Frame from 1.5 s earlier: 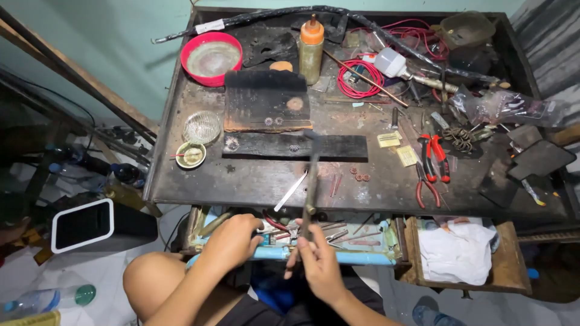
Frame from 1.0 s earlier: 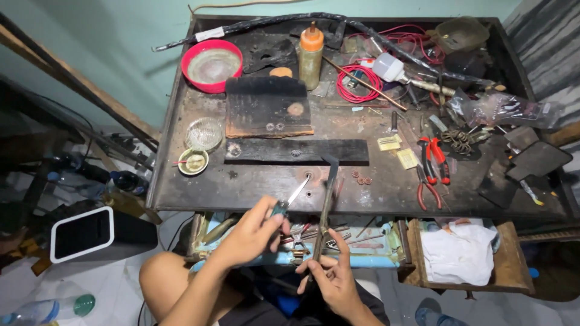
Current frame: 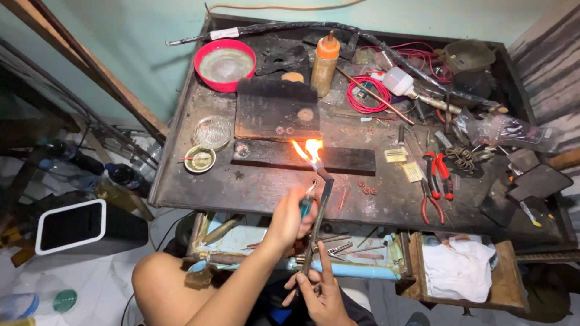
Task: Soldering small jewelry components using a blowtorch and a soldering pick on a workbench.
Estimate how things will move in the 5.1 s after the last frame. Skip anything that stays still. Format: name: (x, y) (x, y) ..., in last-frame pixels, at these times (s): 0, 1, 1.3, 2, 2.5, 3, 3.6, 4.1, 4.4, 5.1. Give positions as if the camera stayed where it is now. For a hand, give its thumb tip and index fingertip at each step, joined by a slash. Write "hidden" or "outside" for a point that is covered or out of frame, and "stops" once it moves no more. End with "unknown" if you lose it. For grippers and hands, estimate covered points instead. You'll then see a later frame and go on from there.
gas blowtorch with bent nozzle: (313, 241) (278, 232) (276, 230) (276, 227) stops
teal lighter: (306, 205) (244, 247) stops
metal tweezers: (301, 201) (301, 201) (304, 224) (329, 175) (329, 176) (328, 178) (325, 177) stops
left hand: (302, 190)/(310, 215) (272, 242)/(272, 233) (274, 240)/(270, 232) (275, 239)/(271, 232) (275, 238)/(271, 232) stops
right hand: (300, 278)/(323, 242) (291, 223)/(289, 202) (302, 224)/(305, 215) (338, 184)/(338, 180) (337, 183)/(336, 179) (335, 183)/(335, 179) stops

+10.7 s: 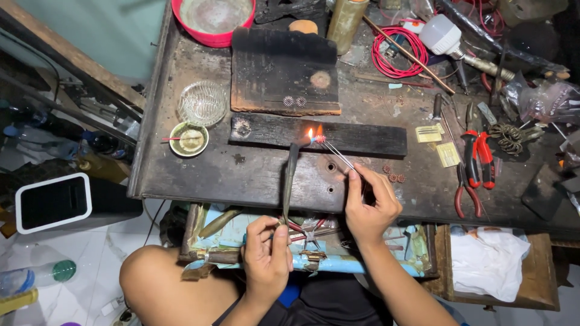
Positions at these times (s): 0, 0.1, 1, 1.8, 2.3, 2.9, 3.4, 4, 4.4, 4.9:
gas blowtorch with bent nozzle: (285, 218) (285, 218) (286, 219) (248, 220) (106, 106) hidden hidden hidden hidden hidden
metal tweezers: (343, 159) (342, 159) (343, 159) (345, 162) (343, 164) (334, 164) (308, 152) (289, 126) stops
left hand: (282, 231)/(279, 224) (283, 232)/(280, 224) (284, 233)/(281, 225) (250, 234)/(244, 226) (67, 107)/(64, 89) (167, 161)/(181, 163) (307, 166)/(316, 166) (281, 125)/(287, 125) (284, 128)/(292, 124) (277, 129)/(290, 125)
right hand: (355, 171)/(355, 166) (355, 171)/(355, 166) (355, 171)/(355, 166) (358, 174)/(358, 168) (353, 174)/(354, 173) (342, 181)/(346, 185) (313, 199)/(316, 195) (303, 261)/(308, 259) (299, 261)/(307, 259) (299, 259)/(307, 258)

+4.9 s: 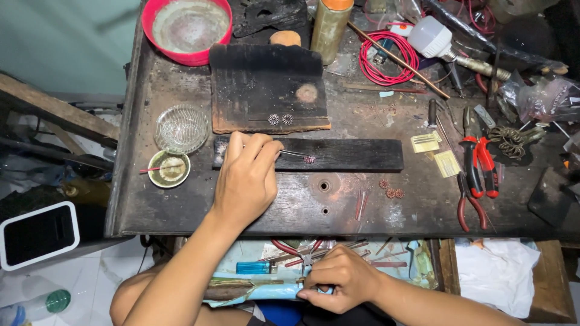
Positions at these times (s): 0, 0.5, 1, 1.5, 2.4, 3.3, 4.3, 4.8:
metal tweezers: (282, 151) (282, 150) (280, 150) (279, 151) (272, 152) (260, 211) stops
left hand: (265, 154)/(278, 149) (269, 150)/(279, 148) (266, 149)/(277, 148) (268, 149)/(279, 147) (258, 156)/(266, 150) (255, 216)/(257, 213) stops

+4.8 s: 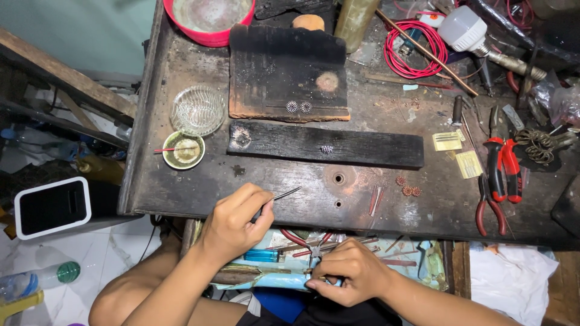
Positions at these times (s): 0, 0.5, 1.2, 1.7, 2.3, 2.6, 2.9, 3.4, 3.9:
metal tweezers: (275, 197) (275, 196) (302, 152) stops
left hand: (269, 203)/(272, 201) (267, 200)/(271, 199) (292, 155)/(298, 152) (299, 152)/(299, 147) (303, 157)/(305, 148) stops
right hand: (306, 283)/(316, 280) (306, 282)/(315, 280) (302, 217)/(306, 190) (301, 211)/(312, 178) (290, 212)/(305, 168) stops

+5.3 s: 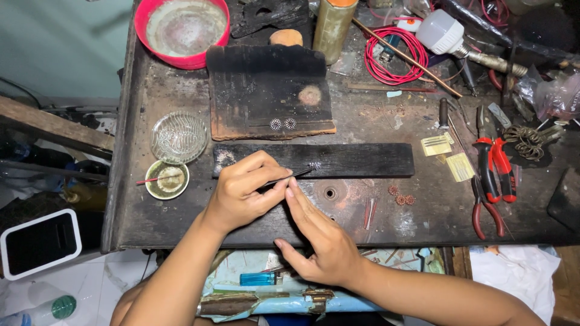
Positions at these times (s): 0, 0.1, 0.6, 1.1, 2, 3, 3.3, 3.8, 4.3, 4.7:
gas blowtorch with bent nozzle: hidden hidden hidden hidden (73, 158) (349, 272) (340, 278) (341, 283) (327, 278) (282, 282)
teal lighter: (258, 279) (258, 279) (258, 279) (258, 279) (258, 279) (270, 277) (291, 244) (333, 224) (284, 280) (297, 308)
metal tweezers: (286, 178) (287, 178) (297, 202) (305, 215) (308, 227) stops
left hand: (288, 181)/(290, 171) (288, 181)/(289, 171) (293, 210)/(295, 204) (311, 230)/(304, 214) (77, 176)/(92, 187) (271, 280)/(259, 282) (295, 219)/(308, 237) (322, 207)/(343, 218) (306, 297)/(293, 275) (279, 299)/(272, 271)
right hand: (278, 240)/(288, 192) (278, 241)/(288, 193) (296, 250)/(298, 230) (311, 282)/(310, 267) (348, 282)/(342, 282) (342, 321)/(341, 280) outside/(350, 283) outside/(354, 287) outside/(343, 275) (299, 325)/(290, 293)

